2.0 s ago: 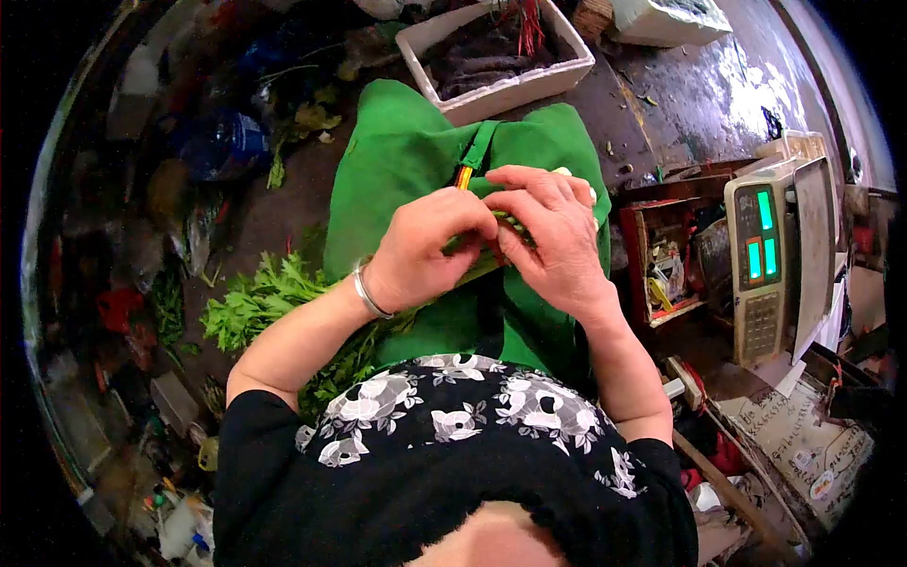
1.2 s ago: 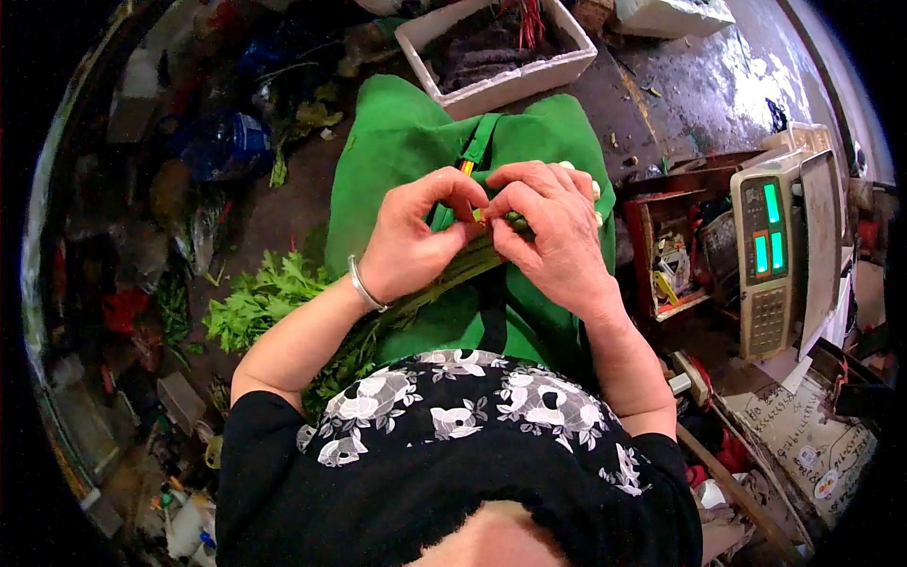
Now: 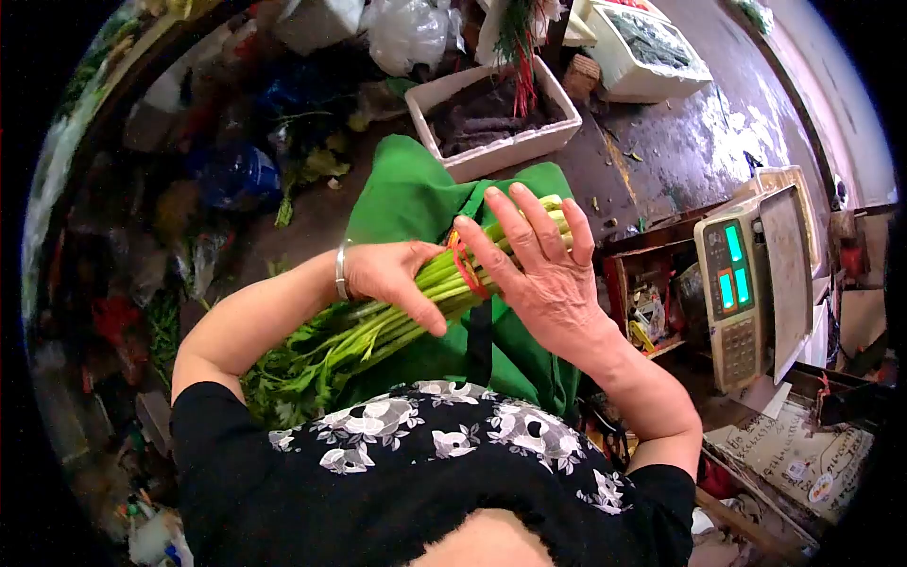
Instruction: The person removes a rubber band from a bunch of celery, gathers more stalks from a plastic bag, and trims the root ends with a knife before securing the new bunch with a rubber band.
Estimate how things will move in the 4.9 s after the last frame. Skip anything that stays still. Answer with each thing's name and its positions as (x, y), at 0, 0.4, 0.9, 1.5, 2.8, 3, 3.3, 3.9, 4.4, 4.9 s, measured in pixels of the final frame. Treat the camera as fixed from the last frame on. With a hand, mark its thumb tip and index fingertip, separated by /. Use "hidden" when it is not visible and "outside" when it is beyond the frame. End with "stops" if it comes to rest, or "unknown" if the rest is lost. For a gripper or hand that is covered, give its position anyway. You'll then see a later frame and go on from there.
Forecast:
celery bunch with red band: (390, 323) (365, 347) (322, 281) (346, 225) (185, 311) (85, 264) hidden hidden (123, 65) (129, 61)
small yellow-handled knife: (453, 237) (453, 237) (452, 246) (463, 217) hidden hidden hidden hidden hidden hidden
left hand: (444, 331)/(471, 292) (418, 343)/(442, 295) (352, 258)/(363, 194) (354, 227)/(373, 189) (238, 260)/(273, 223) (86, 187)/(103, 169) unknown
right hand: (506, 264)/(471, 224) (497, 293)/(476, 263) (466, 249)/(448, 225) (471, 183)/(472, 182) (213, 58)/(212, 62) (110, 152)/(94, 133) unknown

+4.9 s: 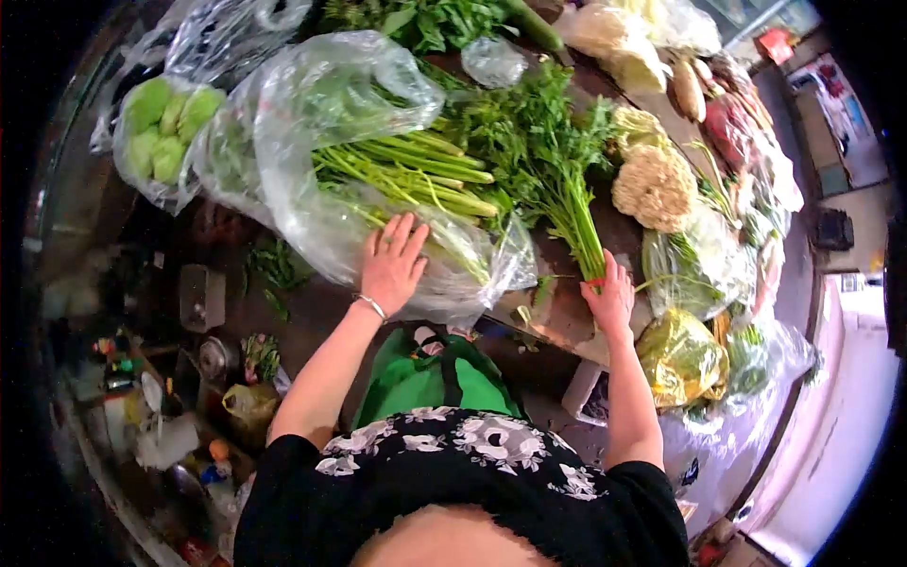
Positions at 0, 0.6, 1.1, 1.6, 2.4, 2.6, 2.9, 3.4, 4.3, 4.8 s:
loose bunch of celery stalks: hidden (387, 239) (381, 244) (359, 171) (371, 240) (377, 212) (371, 196) (365, 171) (383, 192) (373, 210)
large clear plastic bag: (354, 170) (337, 183) (331, 181) (324, 199) (326, 189) (322, 191) (320, 185) (314, 182) (330, 144) (330, 144)
left hand: (420, 259)/(423, 228) (407, 290)/(407, 287) (404, 310)/(408, 303) (395, 342)/(397, 324) (373, 322)/(364, 274) (372, 340)/(367, 291) (384, 341)/(393, 299) (380, 337)/(401, 306) (366, 247)/(378, 223) (434, 303)/(449, 280)
right hand: (586, 287)/(608, 249) (466, 269)/(468, 231) (421, 274)/(409, 234) (422, 203)/(394, 205) (432, 276)/(433, 248) (436, 255)/(427, 247) (427, 250)/(409, 238) (415, 211)/(397, 198) (428, 212)/(406, 216) (411, 261)/(398, 251)

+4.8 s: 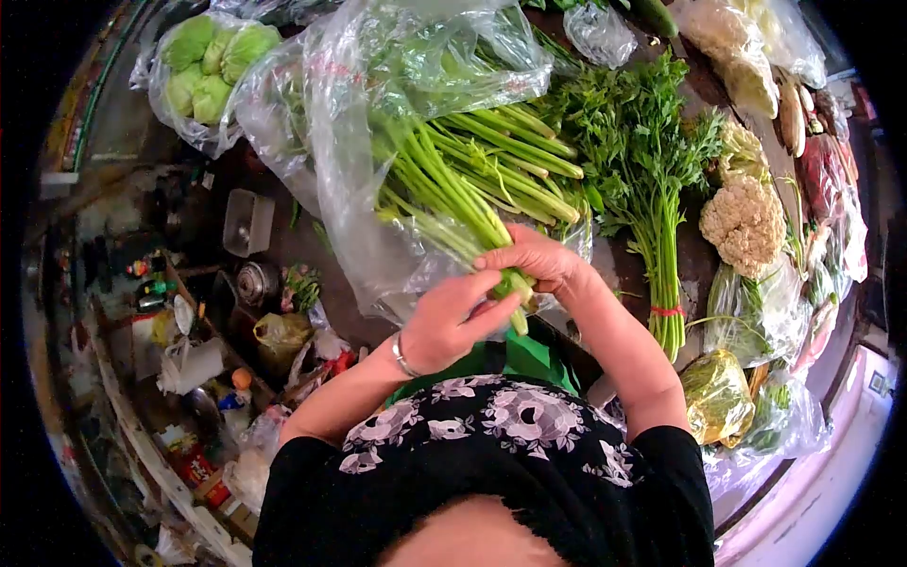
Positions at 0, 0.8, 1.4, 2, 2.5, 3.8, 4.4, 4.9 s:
loose bunch of celery stalks: (439, 191) (440, 175) (417, 199) (382, 182) (390, 182) (393, 191) stops
left hand: (492, 319)/(515, 301) (488, 232)/(494, 214) (462, 242)/(471, 220) (407, 204)/(422, 177) (427, 204)/(435, 185) (425, 212)/(437, 190) (423, 213)/(439, 191) (414, 219)/(438, 193)
right hand: (475, 262)/(461, 240) (511, 259)/(517, 208) (519, 155)/(530, 115) (487, 225)/(472, 180) (517, 132)/(527, 98) (529, 148)/(536, 126) (524, 167)/(515, 158) (514, 169)/(498, 166)

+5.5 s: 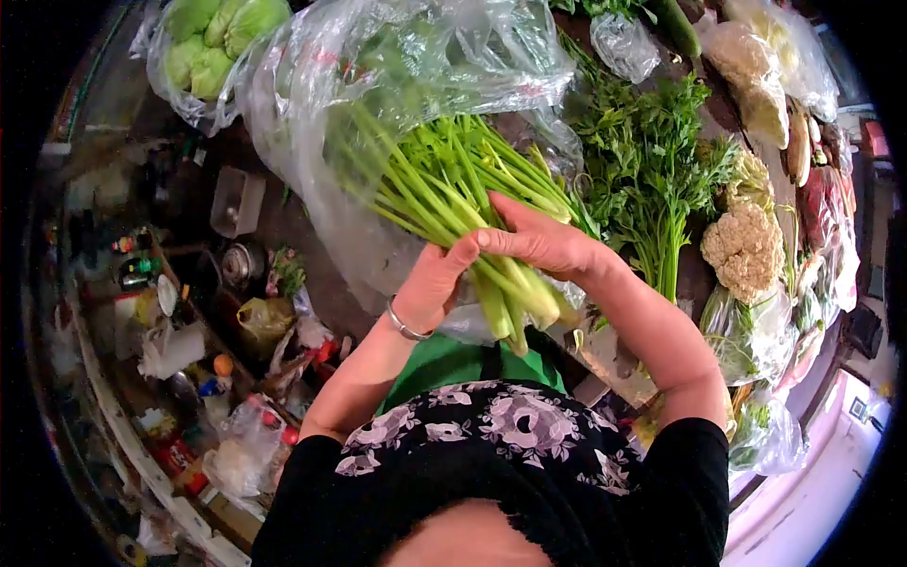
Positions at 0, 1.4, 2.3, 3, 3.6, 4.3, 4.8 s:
loose bunch of celery stalks: (432, 198) (568, 119) (790, 296) (747, 374) (678, 526) (575, 519) (552, 534)
left hand: (466, 234)/(484, 218) (519, 227)/(532, 181) (502, 255)/(529, 187) (447, 312)/(466, 252) (497, 440)/(527, 416) (522, 544)/(524, 537) (514, 552)/(524, 543)
right hand: (474, 238)/(461, 194) (628, 154)/(566, 136) (772, 436)/(753, 384) (684, 479)/(681, 411) outside/(607, 534) (524, 560)/(547, 531) (509, 557)/(523, 534)

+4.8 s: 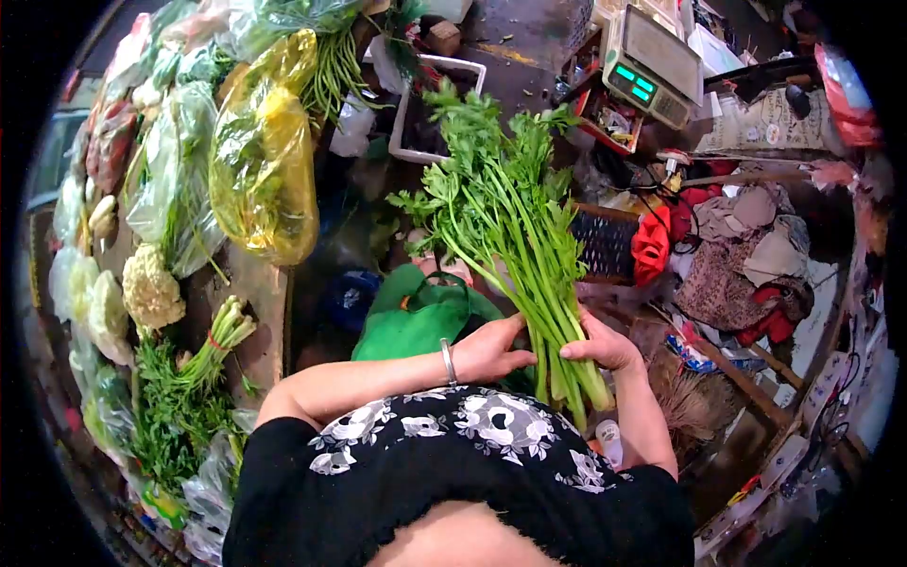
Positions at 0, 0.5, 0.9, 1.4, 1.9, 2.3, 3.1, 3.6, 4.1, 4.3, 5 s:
loose bunch of celery stalks: (524, 255) (518, 177) (522, 96) (495, 115) (459, 197) (470, 208) (506, 201) (525, 209) (534, 203) (535, 205) (546, 205)
small yellow-handled knife: (439, 256) (439, 256) (439, 256) (439, 256) (439, 256) (528, 290) (522, 211) (542, 201) (542, 201) hidden hidden
left hand: (537, 360)/(541, 320) (540, 286)/(508, 254) (549, 155)/(535, 135) (511, 137)/(528, 106) (467, 204)/(467, 202) (480, 215)/(483, 215) (521, 204)/(513, 195) (541, 203)/(521, 184) (560, 203)/(541, 171) (551, 201)/(547, 172) (549, 196)/(545, 199)
right hand: (562, 356)/(551, 292) (578, 273)/(537, 248) (588, 127)/(547, 139) (531, 95)/(519, 120) (492, 194)/(484, 198) (508, 185)/(505, 190) (541, 198)/(532, 195) (588, 150)/(582, 141) (590, 138)/(579, 129) (589, 133)/(579, 123) (574, 120)/(570, 120)

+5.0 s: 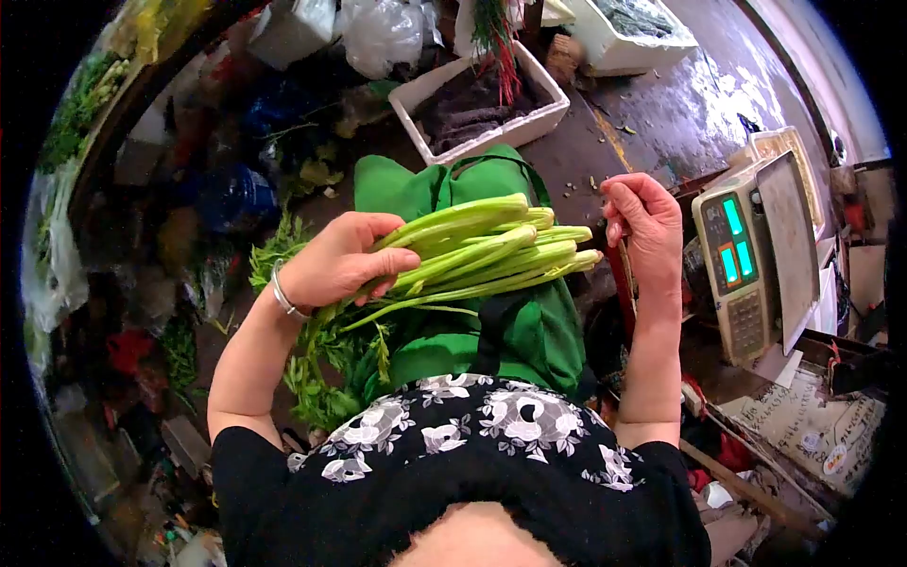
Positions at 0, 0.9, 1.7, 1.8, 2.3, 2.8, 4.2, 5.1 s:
loose bunch of celery stalks: (404, 269) (396, 268) (405, 264) (405, 265) (408, 265) (406, 248) (417, 265) (369, 261)
left hand: (420, 258)/(419, 260) (433, 239)/(431, 235) (420, 242)/(430, 233) (424, 241)/(433, 234) (453, 266)/(459, 255) (221, 258)/(227, 228) (447, 262)/(450, 232) (190, 230)/(192, 206)
right hand: (611, 189)/(604, 184) (505, 246)/(499, 220) (531, 188)/(520, 185) (510, 211)/(504, 192) (511, 209)/(507, 189) (522, 225)/(517, 205) (550, 281)/(554, 274) (525, 269)/(525, 244)

